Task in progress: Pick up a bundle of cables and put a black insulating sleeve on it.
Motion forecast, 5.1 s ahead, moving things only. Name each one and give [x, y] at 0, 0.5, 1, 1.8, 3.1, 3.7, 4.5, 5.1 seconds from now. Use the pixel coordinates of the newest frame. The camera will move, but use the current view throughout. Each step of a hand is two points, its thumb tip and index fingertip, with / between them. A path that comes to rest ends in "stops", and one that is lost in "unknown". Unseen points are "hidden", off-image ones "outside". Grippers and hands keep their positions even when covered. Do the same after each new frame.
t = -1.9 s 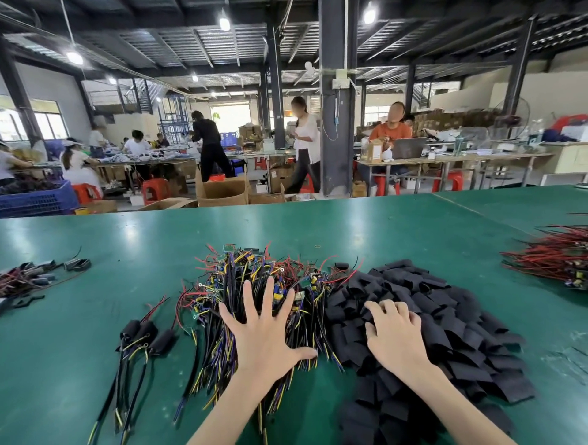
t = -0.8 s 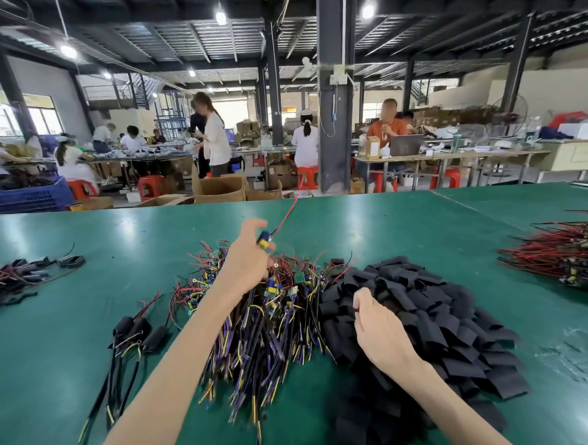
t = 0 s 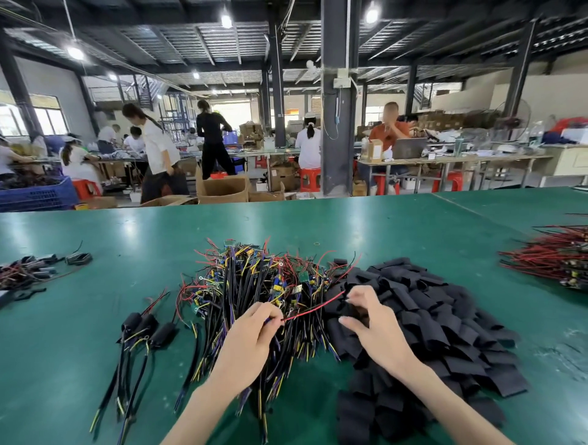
cable bundle with circuit board and red lead: [269, 321] [270, 325] [270, 317] [272, 316] [271, 317] [298, 327] [297, 335] [300, 337]
black insulating sleeve: [354, 305] [353, 303] [355, 304] [354, 303] [354, 303] [323, 324] [311, 335] [315, 337]
left hand: [276, 318]/[280, 324] [280, 325]/[282, 331] [276, 315]/[290, 312] [271, 313]/[284, 310] [263, 335]/[287, 316] [297, 335]/[297, 317] [301, 341]/[291, 334] [298, 342]/[288, 321]
right hand: [341, 321]/[347, 302] [343, 319]/[348, 290] [346, 320]/[350, 293] [341, 319]/[348, 287] [341, 318]/[343, 287] [319, 337]/[314, 314] [313, 352]/[299, 330] [312, 347]/[299, 316]

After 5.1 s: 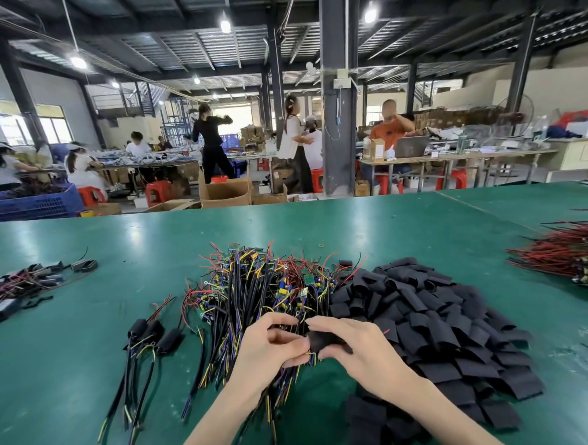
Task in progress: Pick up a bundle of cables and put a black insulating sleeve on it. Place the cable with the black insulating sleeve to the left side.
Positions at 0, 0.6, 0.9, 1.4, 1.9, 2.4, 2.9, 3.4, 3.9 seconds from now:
cable bundle with circuit board and red lead: [308, 341] [148, 273] [158, 323] [156, 328] [152, 333] [149, 338] stops
black insulating sleeve: [323, 341] [153, 263] [165, 322] [161, 324] [157, 327] [152, 330] stops
cable bundle with circuit board and red lead: hidden hidden hidden hidden [234, 190] [261, 311] [270, 325] [271, 325] [274, 328]
black insulating sleeve: hidden hidden hidden hidden [361, 328] [355, 330] [345, 316] stops
left hand: [305, 347]/[295, 325] [153, 280]/[147, 271] [151, 338]/[154, 325] [234, 249]/[229, 248] [238, 184]/[243, 177] [250, 325]/[271, 308] [278, 321]/[285, 320] [283, 320]/[289, 321] [284, 327]/[292, 327]
right hand: [320, 351]/[306, 319] [328, 324]/[326, 288] [355, 321]/[352, 297] [383, 319]/[382, 298] [347, 328]/[350, 319] [343, 336]/[345, 315] [339, 325]/[339, 305] [334, 330]/[334, 309] [333, 330]/[329, 308]

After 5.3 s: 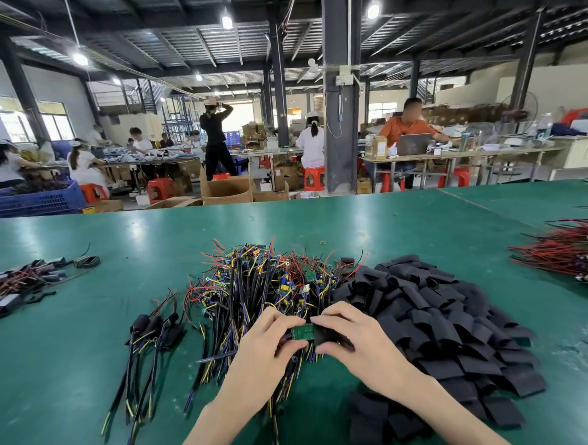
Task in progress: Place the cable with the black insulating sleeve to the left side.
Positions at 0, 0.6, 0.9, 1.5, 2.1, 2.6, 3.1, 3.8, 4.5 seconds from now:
cable bundle with circuit board and red lead: [300, 332] [299, 337] [299, 339] [300, 334] [302, 333] [301, 328] [303, 332] [292, 322] [156, 328]
black insulating sleeve: [325, 334] [326, 333] [324, 337] [327, 330] [320, 330] [317, 324] [317, 326] [305, 316] [156, 320]
left hand: [306, 341]/[308, 319] [311, 347]/[310, 327] [310, 348]/[311, 323] [309, 343]/[307, 329] [299, 342]/[303, 334] [299, 340]/[303, 326] [301, 342]/[306, 339] [307, 337]/[297, 322] [162, 324]/[145, 338]
right hand: [311, 349]/[306, 321] [318, 348]/[313, 319] [315, 348]/[318, 327] [318, 338]/[318, 325] [321, 335]/[320, 337] [311, 333]/[317, 311] [318, 331]/[314, 300] [328, 327]/[314, 296] [354, 432]/[327, 397]

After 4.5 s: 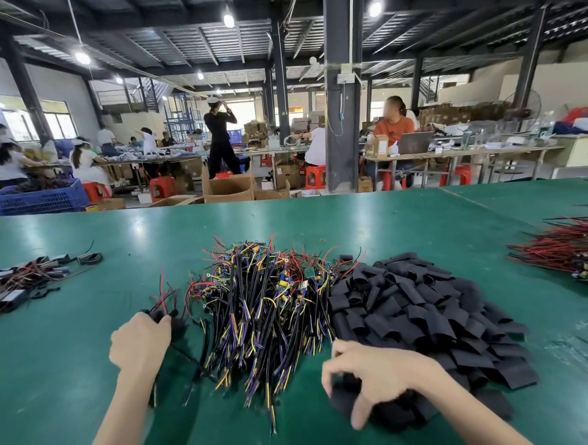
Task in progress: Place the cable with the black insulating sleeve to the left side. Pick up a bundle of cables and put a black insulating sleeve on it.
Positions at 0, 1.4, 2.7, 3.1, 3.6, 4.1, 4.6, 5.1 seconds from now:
cable bundle with circuit board and red lead: [158, 321] hidden [166, 333] stops
black insulating sleeve: [158, 315] hidden [169, 322] stops
cable bundle with circuit board and red lead: hidden [274, 260] [270, 306] [271, 307] [268, 304] [268, 309] stops
black insulating sleeve: [347, 399] [353, 308] [352, 303] [356, 299] [355, 298] stops
left hand: [163, 319]/[148, 332] [271, 249]/[274, 256] [281, 304]/[282, 309] [281, 305]/[281, 312] [276, 306]/[280, 307] [268, 315]/[281, 303] [268, 319]/[287, 305] [271, 323]/[286, 309]
right hand: [349, 422]/[323, 388] [350, 319]/[347, 300] [343, 314]/[338, 284] [347, 310]/[345, 281] [346, 312]/[351, 278] [345, 314]/[352, 277] [348, 312]/[355, 276] [351, 306]/[352, 271]

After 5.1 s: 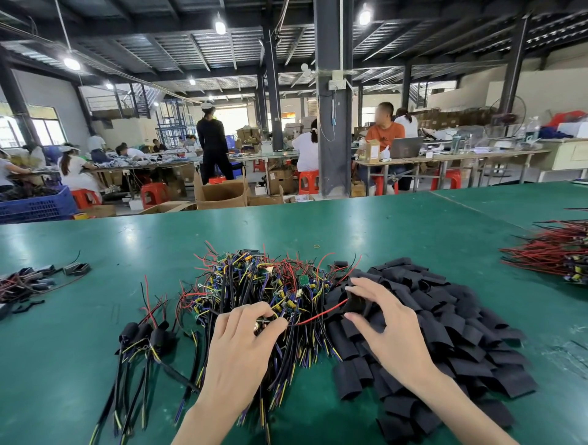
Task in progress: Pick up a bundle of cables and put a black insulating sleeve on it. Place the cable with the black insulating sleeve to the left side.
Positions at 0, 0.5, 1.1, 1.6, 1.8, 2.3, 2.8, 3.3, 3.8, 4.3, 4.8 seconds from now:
cable bundle with circuit board and red lead: [264, 324] [270, 326] [300, 329] [305, 333] [307, 334] [311, 340] [305, 329] [304, 333] [149, 279] hidden hidden
black insulating sleeve: [355, 305] [341, 319] [326, 327] [319, 335] [317, 335] [325, 343] [320, 330] [320, 334] [161, 271] hidden hidden
left hand: [265, 335]/[280, 320] [272, 339]/[290, 317] [306, 335]/[303, 323] [298, 338]/[308, 324] [303, 344]/[303, 319] [309, 348]/[317, 325] [300, 336]/[295, 319] [300, 340]/[298, 328] [149, 282]/[138, 272] [199, 269]/[203, 267] [264, 239]/[254, 248]
right hand: [346, 316]/[347, 280] [350, 335]/[331, 306] [323, 341]/[313, 312] [323, 345]/[328, 345] [317, 349]/[325, 351] [322, 353]/[334, 352] [315, 348]/[312, 309] [344, 400]/[335, 363] [354, 336]/[367, 291] [365, 350]/[368, 322] [360, 350]/[360, 323]

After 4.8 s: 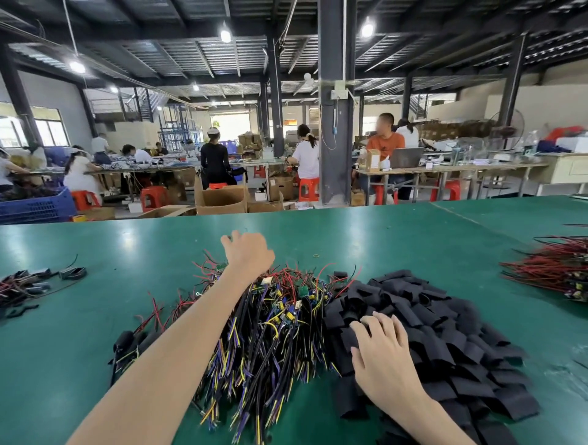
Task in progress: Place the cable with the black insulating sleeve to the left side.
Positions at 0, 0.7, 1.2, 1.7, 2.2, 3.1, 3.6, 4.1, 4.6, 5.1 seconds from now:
cable bundle with circuit board and red lead: [253, 273] [244, 310] [257, 342] [263, 352] [266, 355] [295, 359] [296, 358] [299, 369] [288, 371] [287, 372]
black insulating sleeve: hidden [351, 339] [346, 340] [345, 335] [341, 338] [319, 352] [319, 355] [320, 364] [307, 369] [306, 371]
left hand: [264, 248]/[254, 257] [246, 319]/[264, 311] [271, 337]/[275, 338] [284, 346]/[287, 344] [284, 349]/[290, 349] [297, 365]/[286, 375] [293, 359]/[301, 382] [296, 369]/[295, 387] [294, 367]/[293, 383] [287, 371]/[293, 387]
right hand: [360, 366]/[359, 337] [340, 349]/[352, 336] [339, 348]/[332, 324] [338, 343]/[338, 318] [342, 349]/[329, 322] [322, 364]/[304, 336] [318, 366]/[301, 339] [322, 372]/[307, 346] [309, 374]/[296, 350] [306, 379]/[292, 357]

